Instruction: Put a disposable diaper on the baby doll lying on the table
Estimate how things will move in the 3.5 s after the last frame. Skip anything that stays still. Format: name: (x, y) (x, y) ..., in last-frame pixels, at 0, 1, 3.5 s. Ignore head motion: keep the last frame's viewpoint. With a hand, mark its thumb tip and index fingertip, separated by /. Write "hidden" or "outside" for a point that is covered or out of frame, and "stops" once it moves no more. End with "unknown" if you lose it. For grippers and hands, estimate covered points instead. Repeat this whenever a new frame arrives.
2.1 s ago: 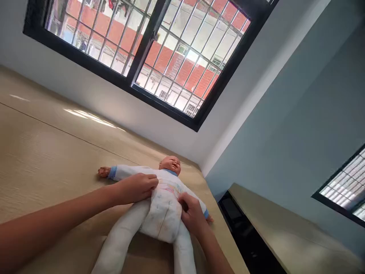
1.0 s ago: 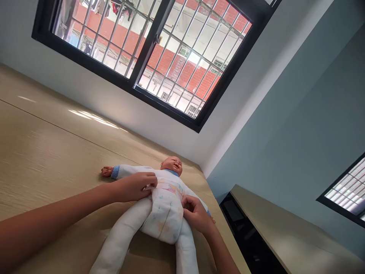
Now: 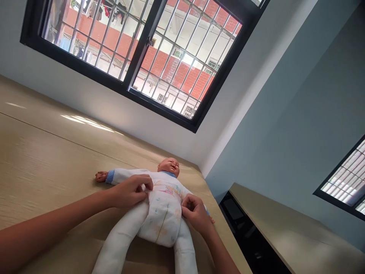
left hand: (145, 193)/(150, 193) (157, 231)/(178, 205) (137, 184)/(139, 180)
right hand: (181, 208)/(187, 210) (172, 208)/(181, 215) (190, 203)/(192, 208)

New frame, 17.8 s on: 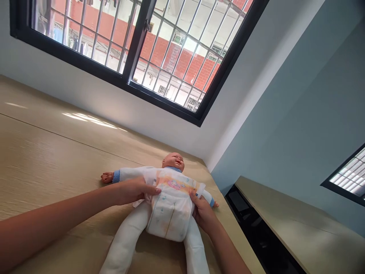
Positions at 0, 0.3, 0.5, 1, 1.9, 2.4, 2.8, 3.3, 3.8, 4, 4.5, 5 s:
white patterned disposable diaper: (172, 209) (170, 208) (169, 209) (166, 212) (166, 214) (165, 219) (165, 219) (163, 219) (165, 219) (166, 218) (170, 214) (169, 213)
right hand: (191, 190)/(184, 187) (185, 190)/(185, 195) (184, 190)/(182, 195) (202, 192)/(196, 201) (202, 187)/(194, 196) (197, 190)/(198, 196) (188, 209)/(190, 202) (195, 203)/(198, 204) (199, 203)/(202, 205) (202, 205)/(204, 208) (202, 207)/(201, 207) (206, 205)/(206, 207)

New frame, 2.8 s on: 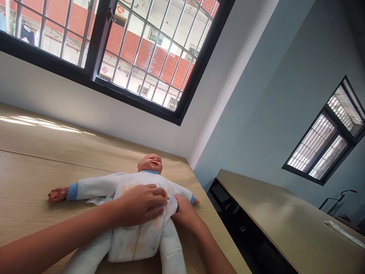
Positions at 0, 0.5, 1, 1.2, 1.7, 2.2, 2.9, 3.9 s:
white patterned disposable diaper: (139, 230) (137, 230) (139, 230) (140, 229) (145, 223) (143, 222) stops
left hand: (161, 209)/(164, 209) (162, 207)/(165, 209) (161, 208)/(168, 206) (162, 205)/(168, 205) (171, 216)/(170, 225) (171, 214)/(161, 218) (164, 215)/(172, 201) (163, 212)/(176, 184)
right hand: (167, 212)/(169, 204) (175, 204)/(178, 205) (177, 203)/(182, 205) (180, 206)/(184, 208) (180, 207)/(181, 207) (185, 205)/(186, 206) (180, 196)/(180, 200) (157, 202)/(154, 205)

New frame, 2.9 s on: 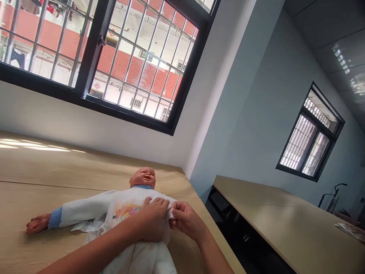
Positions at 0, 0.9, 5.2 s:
white patterned disposable diaper: (136, 247) (133, 246) (126, 250)
left hand: (157, 233)/(166, 216) (155, 230)/(169, 197) unknown
right hand: (172, 210)/(174, 214) (149, 219)/(147, 223) (87, 236)/(100, 240)

